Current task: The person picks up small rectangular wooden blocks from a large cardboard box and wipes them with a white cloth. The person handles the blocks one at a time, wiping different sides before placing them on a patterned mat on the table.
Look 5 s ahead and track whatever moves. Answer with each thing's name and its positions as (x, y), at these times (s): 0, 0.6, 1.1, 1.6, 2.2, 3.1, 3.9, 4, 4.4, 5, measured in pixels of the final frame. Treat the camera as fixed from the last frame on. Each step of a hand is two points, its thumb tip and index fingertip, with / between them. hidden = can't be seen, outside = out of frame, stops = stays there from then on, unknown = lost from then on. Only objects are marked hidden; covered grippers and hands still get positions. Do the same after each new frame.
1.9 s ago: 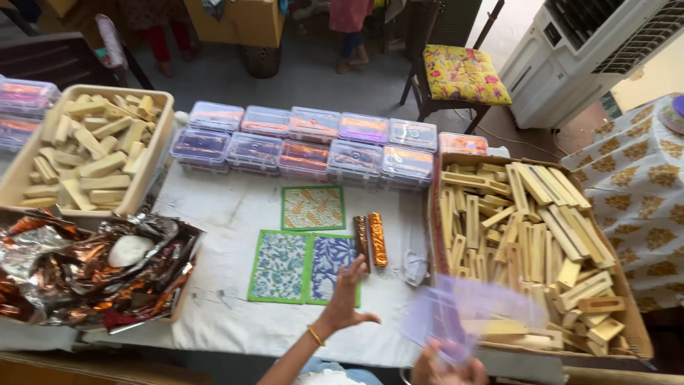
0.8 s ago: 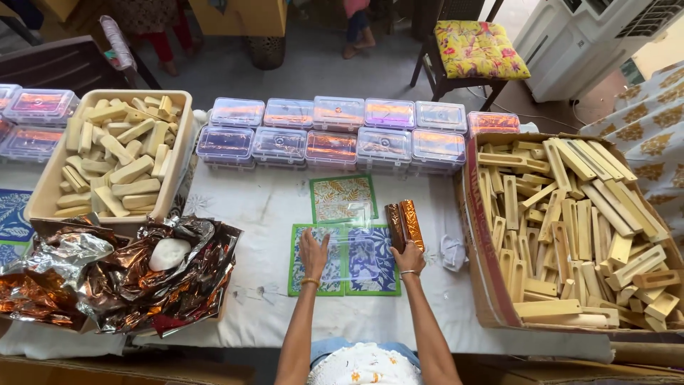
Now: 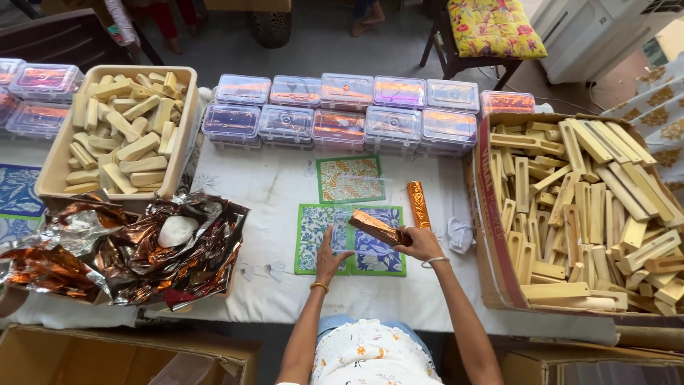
clear plastic hinged box: (358, 228) (357, 235) (358, 238) (372, 251) (372, 251) (372, 251) (372, 256) (372, 256) stops
dark brown foil-wrapped block: (377, 228) (358, 230) (358, 231) (365, 237) (372, 237) (371, 247) (376, 254) (373, 253) (364, 246) (365, 245)
left hand: (355, 253)/(331, 224) (353, 255)/(329, 224) (354, 255)/(329, 225) (356, 255)/(326, 213) (361, 239)/(364, 227) (372, 244)/(373, 235) (353, 277)/(356, 274) stops
right hand: (393, 249)/(398, 233) (377, 233)/(373, 230) (378, 233)/(370, 225) (386, 242)/(382, 229) (384, 260)/(381, 247) (385, 260)/(383, 248) (390, 260)/(390, 259) (385, 258)/(387, 257) (373, 251)/(375, 249) (371, 254)/(378, 236)

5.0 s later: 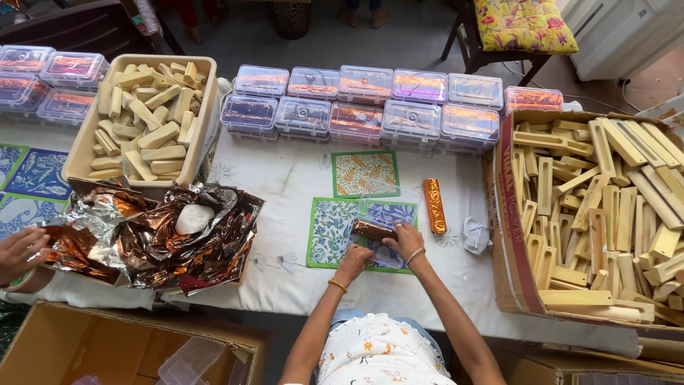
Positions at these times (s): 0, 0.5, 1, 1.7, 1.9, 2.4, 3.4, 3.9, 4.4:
orange foil-wrapped block: (434, 205) (434, 205) (432, 201) (415, 214) (392, 237) (378, 237) stops
left hand: (368, 259)/(373, 258) (366, 259)/(374, 258) (373, 254)/(376, 253) (377, 242)/(371, 231) (356, 231)/(353, 223) (350, 233)/(351, 226) (359, 239)/(350, 226) (351, 233)/(349, 226) (356, 234)/(349, 226)
right hand: (384, 242)/(393, 224) (391, 243)/(392, 227) (425, 213)/(445, 209) (418, 230)/(417, 224) (401, 250)/(406, 241) (390, 248)/(393, 236) (409, 203)/(424, 197) (401, 241)/(409, 219) (395, 260)/(407, 233)

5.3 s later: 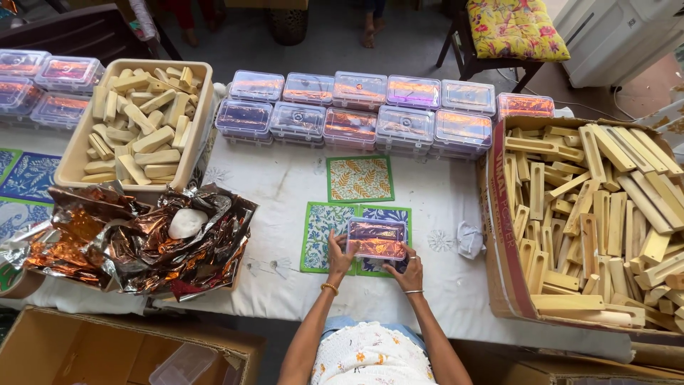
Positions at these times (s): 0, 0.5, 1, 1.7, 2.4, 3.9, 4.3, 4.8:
clear plastic hinged box: (376, 240) (375, 242) (317, 160) (342, 123) (351, 120) stops
dark brown foil-wrapped block: (376, 232) (375, 235) (313, 154) (343, 117) hidden hidden hidden hidden
orange foil-wrapped block: (375, 248) (375, 250) (321, 167) (342, 129) (350, 126) stops
slotted wooden block: hidden hidden hidden hidden hidden hidden (511, 251) (387, 263)
plain-faced wooden block: hidden hidden hidden hidden hidden hidden (535, 245) (416, 246)
left hand: (364, 249)/(342, 229) (364, 251)/(345, 234) (309, 177)/(295, 167) (330, 128)/(311, 120) (374, 229)/(363, 209) (375, 254)/(368, 239) (383, 251)/(379, 239) (385, 267)/(384, 266)
right hand: (382, 265)/(404, 242) (380, 268)/(412, 240) (391, 259)/(409, 242) (387, 264)/(402, 249) (393, 261)/(404, 250) (559, 215)/(581, 227) (573, 247)/(562, 246) (431, 237)/(430, 240)

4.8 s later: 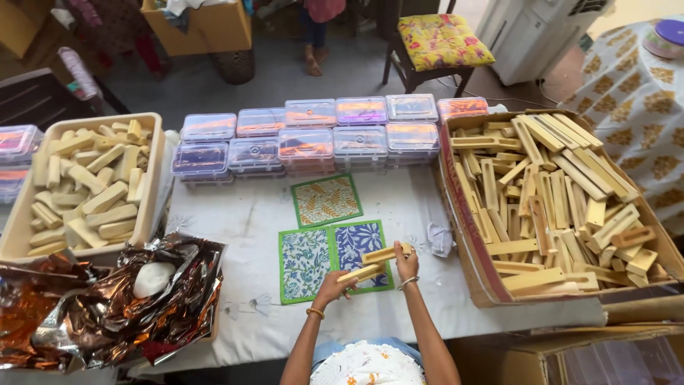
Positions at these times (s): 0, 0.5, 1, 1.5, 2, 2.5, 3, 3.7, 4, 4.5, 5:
slotted wooden block: (360, 275) (348, 266) (344, 261) (342, 251) (341, 252) (341, 253) (349, 253) (348, 249) stops
plain-faced wooden block: (386, 253) (386, 206) stops
small white cloth: (439, 240) (439, 240) (428, 250) (412, 257) (357, 248) (356, 248) (330, 259) (333, 258) (360, 242) (349, 251) (336, 258)
left hand: (359, 280)/(358, 279) (341, 270)/(342, 271) (325, 262)/(333, 262) (332, 263)/(330, 252) (321, 257)/(329, 252) (321, 256)/(329, 252) (325, 254)/(331, 249) stops
right hand: (398, 242)/(398, 245) (414, 247)/(431, 238) (424, 260)/(434, 254) (413, 265)/(417, 257) (359, 251)/(355, 245) (362, 254)/(352, 248) (337, 265)/(333, 260) (343, 265)/(336, 256) (365, 248)/(357, 242) (353, 257)/(347, 248) (343, 265)/(339, 252)

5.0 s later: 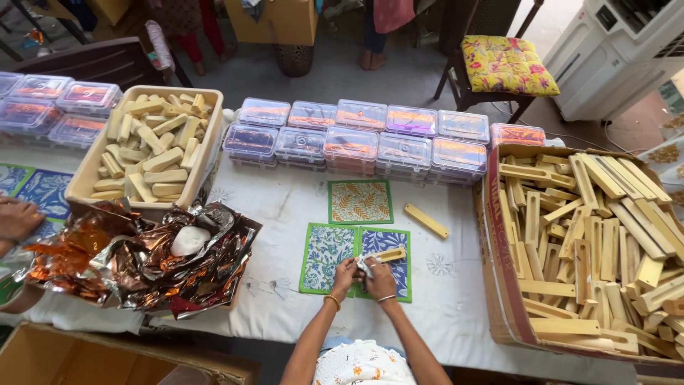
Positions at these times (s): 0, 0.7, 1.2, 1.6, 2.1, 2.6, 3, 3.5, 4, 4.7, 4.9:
small white cloth: (366, 264) (393, 256) (385, 259) (369, 265) (388, 261) (357, 254) (400, 249) (383, 253) (361, 256) (382, 250) (357, 254)
left hand: (357, 259)/(361, 256) (361, 259)/(363, 257) (361, 259)/(363, 255) (359, 259)/(361, 256) (359, 258)/(361, 256) (358, 260)/(360, 256) (358, 260)/(361, 254) (349, 255)/(360, 257) (345, 255)/(356, 256) (348, 256)/(354, 256) (342, 255)/(353, 255)
right hand: (372, 273)/(370, 259) (394, 263)/(392, 256) (391, 267)/(386, 258) (372, 272)/(369, 261) (382, 270)/(387, 256) (362, 269)/(358, 251) (383, 265)/(397, 245) (373, 275)/(376, 254) (356, 273)/(355, 254) (360, 267)/(374, 246) (348, 275)/(347, 256)

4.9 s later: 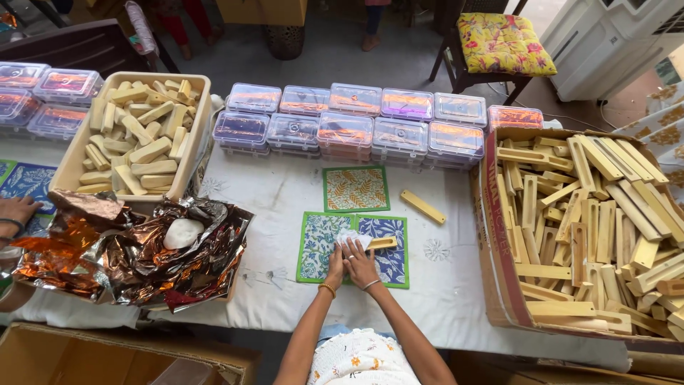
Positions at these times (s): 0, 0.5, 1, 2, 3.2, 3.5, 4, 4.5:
small white cloth: (353, 240) (381, 232) (387, 236) (392, 232) (367, 238) (357, 240) (375, 236) (385, 234)
left hand: (338, 241)/(349, 240) (343, 241)/(352, 243) (344, 241)/(353, 243) (346, 242)/(353, 244) (344, 241)/(352, 241) (342, 240)/(351, 243) (343, 240)/(351, 238) (357, 248)/(357, 238)
right hand: (345, 261)/(343, 241) (360, 246)/(371, 227) (383, 248)/(378, 233) (387, 243)/(387, 230) (369, 252)/(360, 231) (362, 256)/(353, 237) (373, 250)/(364, 230) (386, 247)/(378, 231)

